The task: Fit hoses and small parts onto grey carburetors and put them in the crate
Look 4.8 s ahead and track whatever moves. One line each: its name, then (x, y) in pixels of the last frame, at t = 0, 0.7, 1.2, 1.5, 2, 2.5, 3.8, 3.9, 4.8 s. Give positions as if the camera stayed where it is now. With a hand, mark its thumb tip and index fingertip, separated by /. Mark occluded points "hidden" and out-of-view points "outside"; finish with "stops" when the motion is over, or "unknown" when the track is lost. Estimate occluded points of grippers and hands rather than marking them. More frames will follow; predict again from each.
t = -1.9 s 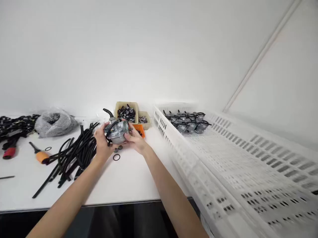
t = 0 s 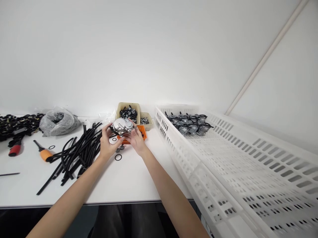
left hand: (123, 137)/(111, 124) (120, 135)/(111, 125) (119, 134)/(111, 124) (119, 134)/(111, 124) (119, 135)/(109, 123) (113, 135)/(103, 120) (124, 137)/(106, 118) (124, 137)/(106, 118) (121, 136)/(106, 122)
right hand: (132, 128)/(128, 119) (133, 128)/(129, 122) (131, 130)/(129, 123) (131, 130)/(129, 124) (129, 132)/(128, 123) (122, 138)/(123, 122) (125, 135)/(123, 128) (125, 134)/(123, 129) (129, 130)/(122, 129)

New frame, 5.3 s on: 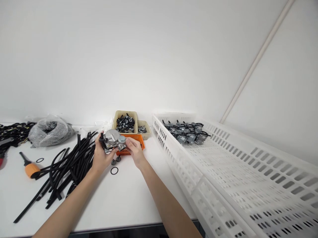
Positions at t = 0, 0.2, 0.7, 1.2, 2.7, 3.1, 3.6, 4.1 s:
grey carburetor with black hoses: (113, 140) (113, 140) (112, 138) (115, 138) (118, 138) (120, 139) (123, 141) (124, 143)
left hand: (116, 147)/(101, 132) (117, 147)/(101, 132) (116, 144)/(104, 132) (116, 143)/(110, 134) (120, 142)/(117, 138) (121, 142)/(120, 139) (116, 140)/(121, 141) (116, 140)/(119, 147)
right hand: (126, 139)/(121, 142) (126, 139)/(121, 141) (126, 139)/(120, 141) (125, 138)/(121, 133) (126, 138)/(124, 130) (129, 136)/(125, 131) (132, 133)/(128, 134) (136, 132)/(128, 135)

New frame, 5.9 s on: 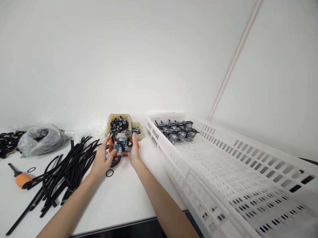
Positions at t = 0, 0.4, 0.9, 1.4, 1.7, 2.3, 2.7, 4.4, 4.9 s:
grey carburetor with black hoses: (122, 142) (119, 139) (119, 138) (126, 142) (125, 142) (118, 145) (115, 147) (106, 146) (106, 145)
left hand: (115, 149)/(108, 134) (110, 146)/(110, 134) (108, 144)/(110, 140) (111, 145)/(111, 139) (109, 144)/(111, 138) (115, 152)/(107, 135) (112, 153)/(105, 137) (95, 151)/(99, 135) (98, 147)/(101, 136)
right hand: (134, 133)/(125, 134) (126, 136)/(125, 132) (127, 137)/(127, 128) (138, 134)/(124, 134) (139, 133)/(127, 132) (128, 136)/(121, 139) (126, 138)/(119, 141) (112, 153)/(110, 137) (111, 151)/(111, 138)

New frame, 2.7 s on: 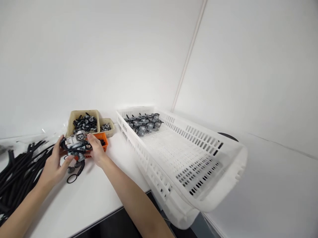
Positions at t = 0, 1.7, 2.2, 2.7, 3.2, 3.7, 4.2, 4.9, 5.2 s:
grey carburetor with black hoses: (77, 145) (63, 145) (63, 145) (61, 147) stops
left hand: (73, 152)/(63, 136) (44, 154)/(52, 135) (48, 149)/(55, 136) unknown
right hand: (89, 133)/(82, 137) (70, 152)/(70, 135) (69, 150)/(71, 136) (68, 149)/(69, 137) (65, 153)/(71, 135) (64, 154)/(71, 131) stops

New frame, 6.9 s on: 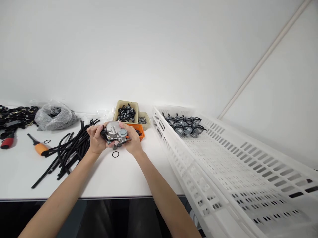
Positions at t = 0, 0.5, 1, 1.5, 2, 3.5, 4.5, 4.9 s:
grey carburetor with black hoses: (115, 133) (115, 132) (116, 132) (117, 133) (116, 133) (116, 135) (118, 135) (122, 135)
left hand: (114, 144)/(102, 126) (113, 138)/(104, 120) (110, 132)/(111, 120) (109, 131)/(111, 123) (109, 132)/(111, 124) (110, 133)/(112, 126) (112, 134)/(114, 126) (118, 138)/(118, 124)
right hand: (120, 138)/(116, 124) (119, 140)/(117, 123) (112, 144)/(119, 122) (111, 144)/(117, 125) (111, 143)/(117, 126) (111, 144)/(117, 129) (115, 138)/(119, 132) (125, 129)/(125, 128)

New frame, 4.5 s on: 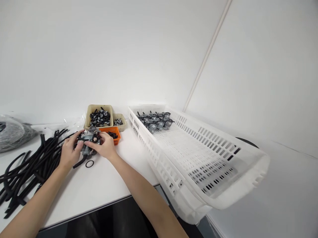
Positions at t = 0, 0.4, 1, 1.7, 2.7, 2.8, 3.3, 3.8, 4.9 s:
grey carburetor with black hoses: (89, 140) (94, 139) (96, 138) (96, 138) (94, 136) (93, 136) (92, 135) (93, 135) (95, 137)
left hand: (82, 140)/(84, 131) (89, 143)/(88, 129) (94, 143)/(88, 128) (91, 144)/(87, 130) (89, 143)/(85, 130) (89, 143)/(84, 130) (89, 142)/(84, 128) (92, 140)/(84, 128) (96, 142)/(87, 129)
right hand: (85, 144)/(90, 137) (95, 132)/(96, 131) (97, 132)/(97, 132) (94, 136)/(95, 129) (91, 139)/(94, 130) (90, 139)/(92, 130) (93, 136)/(92, 126) (101, 128)/(93, 127) (101, 128)/(94, 128)

